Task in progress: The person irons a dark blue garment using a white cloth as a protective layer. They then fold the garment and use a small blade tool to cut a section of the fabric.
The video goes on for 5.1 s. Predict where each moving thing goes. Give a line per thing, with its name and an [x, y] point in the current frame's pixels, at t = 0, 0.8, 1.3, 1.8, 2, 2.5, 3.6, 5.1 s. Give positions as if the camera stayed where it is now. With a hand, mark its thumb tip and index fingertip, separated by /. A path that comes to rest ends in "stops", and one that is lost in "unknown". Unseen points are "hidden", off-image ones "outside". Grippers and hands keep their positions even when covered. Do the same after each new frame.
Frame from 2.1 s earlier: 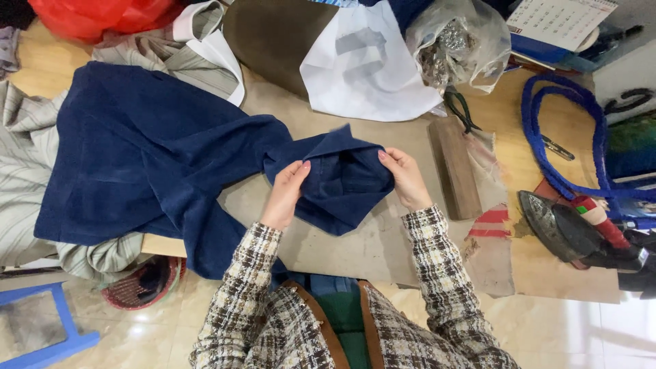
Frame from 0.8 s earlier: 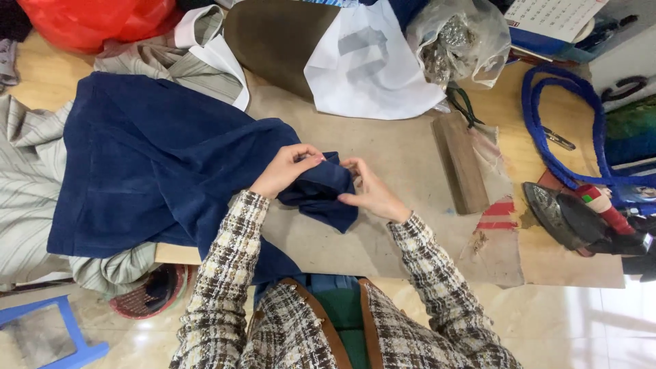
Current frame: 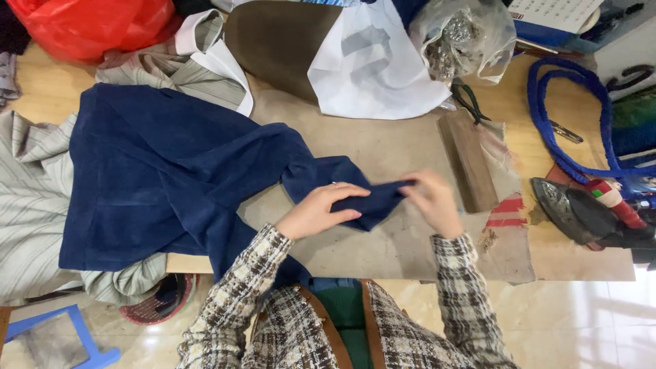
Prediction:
dark blue trousers: [200, 179] [202, 177] [253, 175] [266, 183] [292, 193] [308, 207] [300, 196] [307, 201]
left hand: [355, 210]/[364, 195] [99, 176]/[67, 175] [240, 228]/[235, 217] [241, 208]/[249, 194] [270, 222]/[273, 191] [300, 211]/[336, 197] [313, 206]/[324, 195] [346, 196]/[347, 198]
right hand: [404, 189]/[404, 178] [423, 205]/[420, 195] [582, 229]/[616, 221] [623, 247]/outside [627, 250]/outside [400, 236]/[409, 197] [353, 207]/[343, 194] [377, 177]/[375, 179]

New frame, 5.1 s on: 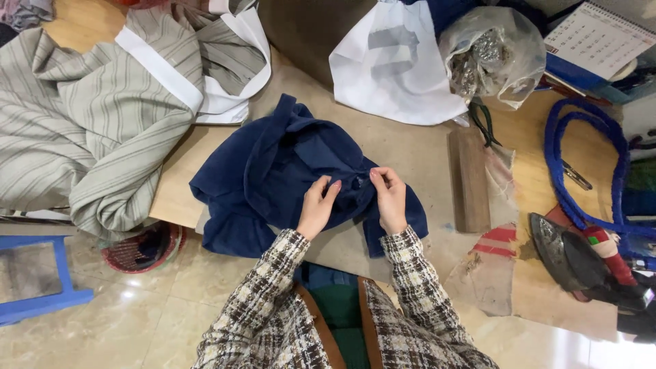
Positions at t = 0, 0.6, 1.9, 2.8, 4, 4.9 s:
dark blue trousers: [297, 179] [293, 180] [399, 171] [382, 190] [378, 205] [371, 204]
left hand: [337, 183]/[338, 187] [331, 189]/[330, 184] [354, 135]/[363, 117] [395, 164]/[393, 150] [392, 192]/[391, 186] [387, 191]/[393, 181]
right hand: [371, 170]/[369, 172] [348, 199]/[341, 188] [556, 125]/[558, 135] [452, 164]/[457, 158] [412, 189]/[408, 177] [395, 178]/[398, 179]

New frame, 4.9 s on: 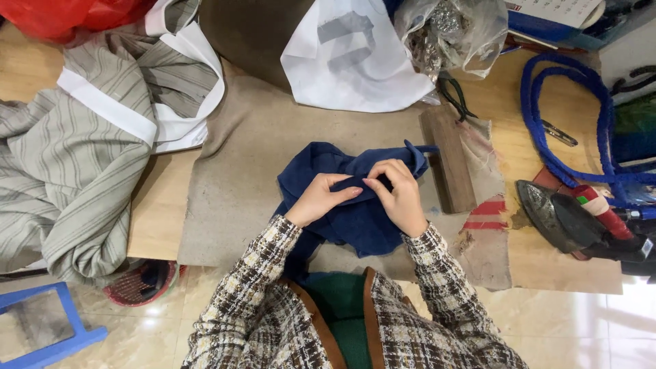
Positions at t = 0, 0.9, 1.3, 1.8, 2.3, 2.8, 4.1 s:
dark blue trousers: [346, 208] [346, 199] [341, 193] [333, 182] [330, 183] [321, 187] [357, 198]
left hand: [361, 191]/[366, 180] [339, 192]/[344, 193] [351, 195]/[336, 183] [351, 180]/[358, 205] [352, 183]/[357, 201] [349, 181]/[356, 201] [357, 172]/[369, 192]
right hand: [365, 178]/[369, 178] [362, 184]/[360, 175] [358, 187]/[359, 186] [367, 185]/[371, 190] [349, 178]/[356, 198] [370, 164]/[362, 181] [544, 136]/[553, 130]

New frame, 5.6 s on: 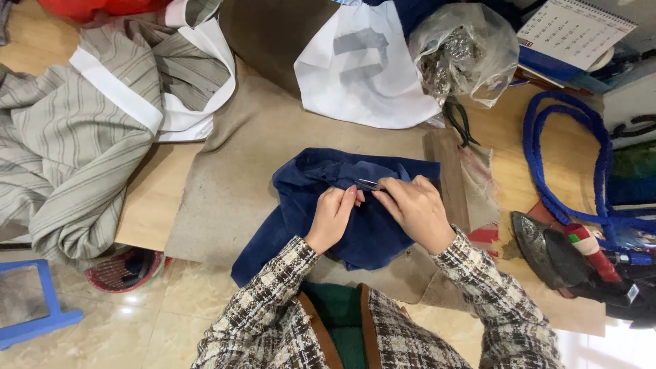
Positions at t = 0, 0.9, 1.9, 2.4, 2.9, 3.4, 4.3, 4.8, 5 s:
dark blue trousers: [333, 200] [327, 198] [319, 170] [284, 187] stops
small metal thread snips: [373, 187] [370, 176] [405, 193] [349, 215] [367, 185] stops
left hand: [354, 188]/[363, 200] [363, 199]/[361, 208] [292, 55]/[304, 97] [344, 152]/[346, 161] [342, 163]/[347, 170] [343, 168]/[348, 167] [344, 170]/[347, 172] [343, 171]/[346, 172] [344, 172]/[347, 167]
right hand: [375, 192]/[380, 187] [367, 185]/[373, 182] [371, 180]/[391, 183] [342, 225]/[346, 205] [367, 178]/[357, 197] [370, 180]/[362, 201] stops

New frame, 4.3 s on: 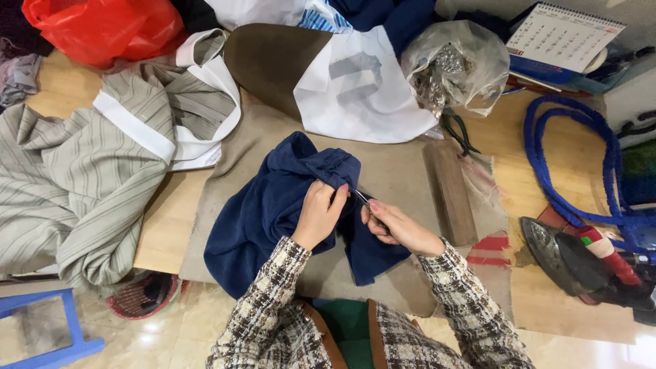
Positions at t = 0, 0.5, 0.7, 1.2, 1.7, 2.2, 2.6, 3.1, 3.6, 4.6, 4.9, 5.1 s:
small metal thread snips: [370, 206] [370, 206] [369, 204] [366, 202] [364, 180] [374, 167] [378, 170] [369, 202] [366, 198] [379, 166] [371, 171] [369, 194]
left hand: [344, 188]/[348, 190] [344, 188]/[347, 190] [344, 190]/[348, 185] [346, 192]/[352, 187] [346, 194]/[352, 188] [346, 189]/[351, 200] [348, 182]/[355, 192] [345, 183]/[352, 189] [352, 189]/[358, 198] [337, 181]/[346, 192] stops
right hand: [372, 201]/[364, 221] [372, 199]/[363, 220] [371, 199]/[363, 220] [367, 198]/[362, 218] [354, 187]/[361, 178] [365, 172]/[365, 173] [375, 171]/[364, 178] [373, 192]/[364, 215] [369, 193]/[363, 213] [371, 170]/[362, 173] [368, 175]/[362, 178] [372, 184]/[364, 205]

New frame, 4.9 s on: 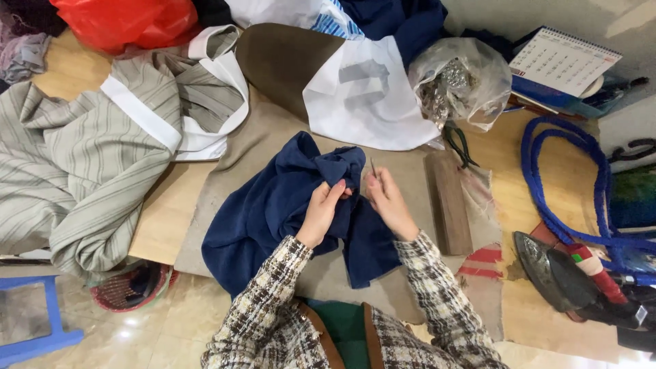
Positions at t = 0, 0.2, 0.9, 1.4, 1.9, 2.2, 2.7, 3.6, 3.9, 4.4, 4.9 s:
dark blue trousers: [290, 209] [290, 208] [292, 208] [290, 208] [290, 208] [292, 210] [300, 218] [292, 228] [289, 208] stops
small metal thread snips: [375, 174] [373, 197] [370, 197] [365, 198] [377, 182] [381, 177] [397, 185] [366, 202] [380, 190] [378, 202] [370, 225]
left hand: [342, 180]/[350, 193] [340, 180]/[347, 193] [346, 189]/[349, 202] [343, 190]/[348, 204] [347, 193]/[351, 205] [361, 201]/[364, 201] [353, 190]/[355, 174] [320, 175]/[325, 173] [345, 217]/[348, 224] [349, 200]/[346, 207] [340, 195]/[342, 205]
right hand: [373, 178]/[366, 181] [377, 187]/[367, 207] [371, 189]/[366, 212] [367, 193]/[364, 210] [363, 183]/[367, 176] [376, 180]/[373, 174] [378, 187]/[380, 175] [344, 209]/[350, 200] [357, 189]/[364, 190] [359, 193]/[366, 195] [366, 206]/[352, 225]

